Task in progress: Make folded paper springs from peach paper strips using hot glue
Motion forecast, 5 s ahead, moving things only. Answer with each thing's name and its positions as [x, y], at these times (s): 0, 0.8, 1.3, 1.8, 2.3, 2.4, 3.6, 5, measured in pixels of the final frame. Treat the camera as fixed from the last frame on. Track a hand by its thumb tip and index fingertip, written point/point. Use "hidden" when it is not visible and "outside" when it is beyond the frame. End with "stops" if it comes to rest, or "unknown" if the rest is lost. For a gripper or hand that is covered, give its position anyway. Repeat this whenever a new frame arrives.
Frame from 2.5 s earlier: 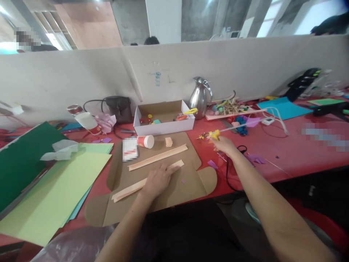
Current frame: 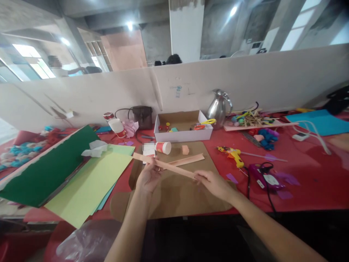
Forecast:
peach paper strip: [165, 166] [170, 178] stops
yellow hot glue gun: [233, 155] [233, 155] [232, 151] [231, 153] [229, 138] [235, 138] [220, 166] [223, 162]
left hand: [155, 158]/[157, 158] [193, 176]/[194, 175] [192, 171]/[194, 173] [192, 171]/[195, 172] [192, 171]/[194, 173] [192, 171]/[194, 173] [194, 173]/[196, 171] [194, 172]/[198, 170]
right hand: [195, 176]/[192, 181] [206, 168]/[199, 164] [227, 153]/[232, 151] [228, 156]/[231, 152] [226, 145]/[227, 138] [228, 146]/[229, 138] [219, 175]/[215, 167] [220, 167]/[216, 163]

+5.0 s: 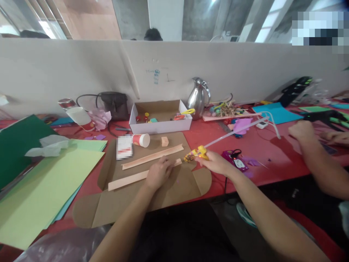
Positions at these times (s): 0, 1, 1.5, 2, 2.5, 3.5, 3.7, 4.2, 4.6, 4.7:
peach paper strip: [145, 175] [145, 175] [145, 174] [146, 176] [151, 173] [155, 177] [154, 178] [148, 174] [152, 176] [153, 173]
yellow hot glue gun: [199, 153] [193, 154] [201, 137] [200, 142] stops
left hand: [172, 165]/[176, 162] [172, 166]/[177, 162] [171, 168]/[180, 162] [171, 170]/[175, 167] [151, 187]/[147, 175] [141, 196]/[140, 184] [126, 200]/[128, 191] [113, 185]/[115, 187] [117, 182]/[118, 185] [121, 180]/[123, 174]
right hand: [196, 158]/[193, 155] [193, 158]/[197, 156] [198, 136]/[201, 140] [179, 172]/[177, 162] [174, 175]/[171, 168] [171, 180]/[164, 173] [182, 171]/[177, 164] [180, 162]/[179, 164] stops

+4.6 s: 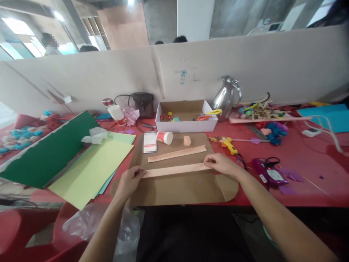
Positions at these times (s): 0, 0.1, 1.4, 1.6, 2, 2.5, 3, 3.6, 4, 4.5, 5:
peach paper strip: [174, 170] [175, 168] [166, 155] [170, 153] stops
peach paper strip: [177, 154] [177, 154] [169, 151] [169, 169] [167, 176] [170, 179] [172, 179] stops
yellow hot glue gun: [227, 143] [227, 143] [227, 143] [227, 143] [227, 143] [225, 140] [233, 155] [228, 159] [228, 157] [228, 157] [230, 135]
left hand: [144, 171]/[144, 174] [147, 170]/[149, 165] [168, 163]/[169, 155] [154, 159]/[156, 152] [180, 168]/[185, 167] [190, 169]/[188, 173] [191, 168]/[192, 170] [192, 169]/[196, 164] [194, 171]/[200, 162] [193, 172]/[202, 163] [193, 172]/[202, 165]
right hand: [205, 164]/[205, 167] [204, 164]/[203, 165] [190, 149]/[185, 149] [192, 163]/[186, 162] [192, 166]/[188, 166] [222, 142]/[223, 142] [231, 163]/[229, 152] [226, 164]/[228, 164] [226, 164]/[228, 162] [225, 163]/[228, 159] [226, 136]/[227, 139]

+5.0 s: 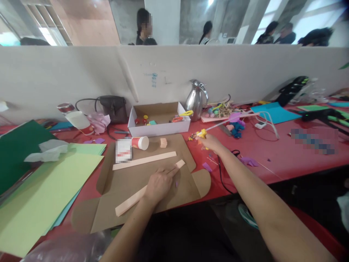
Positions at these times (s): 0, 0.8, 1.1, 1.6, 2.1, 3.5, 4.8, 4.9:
peach paper strip: [150, 188] [151, 182] [150, 188] [163, 183] [139, 169] [141, 186] stops
yellow hot glue gun: [201, 136] [201, 141] [201, 141] [201, 141] [201, 141] [200, 140] [192, 161] [191, 161]
left hand: [171, 177]/[179, 168] [176, 179]/[182, 171] [170, 174]/[174, 169] [166, 157]/[162, 156] [120, 164]/[116, 162] [168, 171]/[170, 173] stops
right hand: [198, 137]/[200, 140] [200, 170]/[188, 165] [200, 160]/[199, 159] [166, 179]/[169, 166] [171, 170]/[165, 172] [200, 145]/[201, 143] [194, 167]/[193, 162] [194, 168]/[193, 162]

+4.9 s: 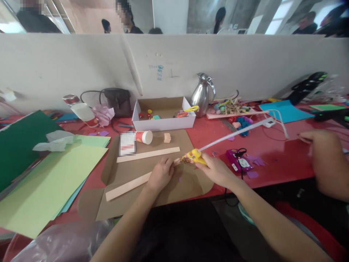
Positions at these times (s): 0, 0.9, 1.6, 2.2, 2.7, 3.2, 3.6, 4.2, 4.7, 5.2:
peach paper strip: [144, 179] [144, 178] [144, 178] [144, 172] stops
yellow hot glue gun: [195, 156] [205, 133] [206, 136] [198, 155] [195, 155] [207, 138] [207, 144] stops
left hand: [171, 166]/[174, 168] [172, 164]/[175, 165] [172, 166]/[176, 163] [170, 166]/[174, 162] [172, 166]/[174, 163] [171, 167]/[176, 162] [172, 168]/[176, 164] [172, 168]/[176, 163] [174, 173]/[179, 162] [160, 180]/[162, 167]
right hand: [197, 163]/[196, 158] [204, 136]/[204, 137] [203, 140]/[207, 137] [200, 161]/[198, 157] [197, 162]/[194, 154] [207, 139]/[206, 141] [183, 173]/[182, 174] [178, 173]/[176, 167] [183, 171]/[180, 163] [178, 173]/[175, 162]

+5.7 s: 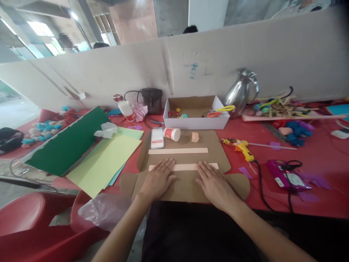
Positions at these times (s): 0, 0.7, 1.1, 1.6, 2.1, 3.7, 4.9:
peach paper strip: [184, 167] [181, 167] [183, 168] [178, 164] [146, 164] [186, 154] [188, 164]
left hand: [174, 176]/[176, 162] [164, 175]/[166, 167] [160, 171]/[161, 172] [147, 161]/[146, 163] [179, 163]/[178, 163] [187, 156]/[189, 161] [178, 170]/[181, 163]
right hand: [198, 179]/[197, 165] [203, 176]/[202, 164] [209, 167]/[209, 169] [210, 162]/[211, 165] [200, 160]/[200, 164] [196, 183]/[193, 179] [239, 146]/[242, 142]

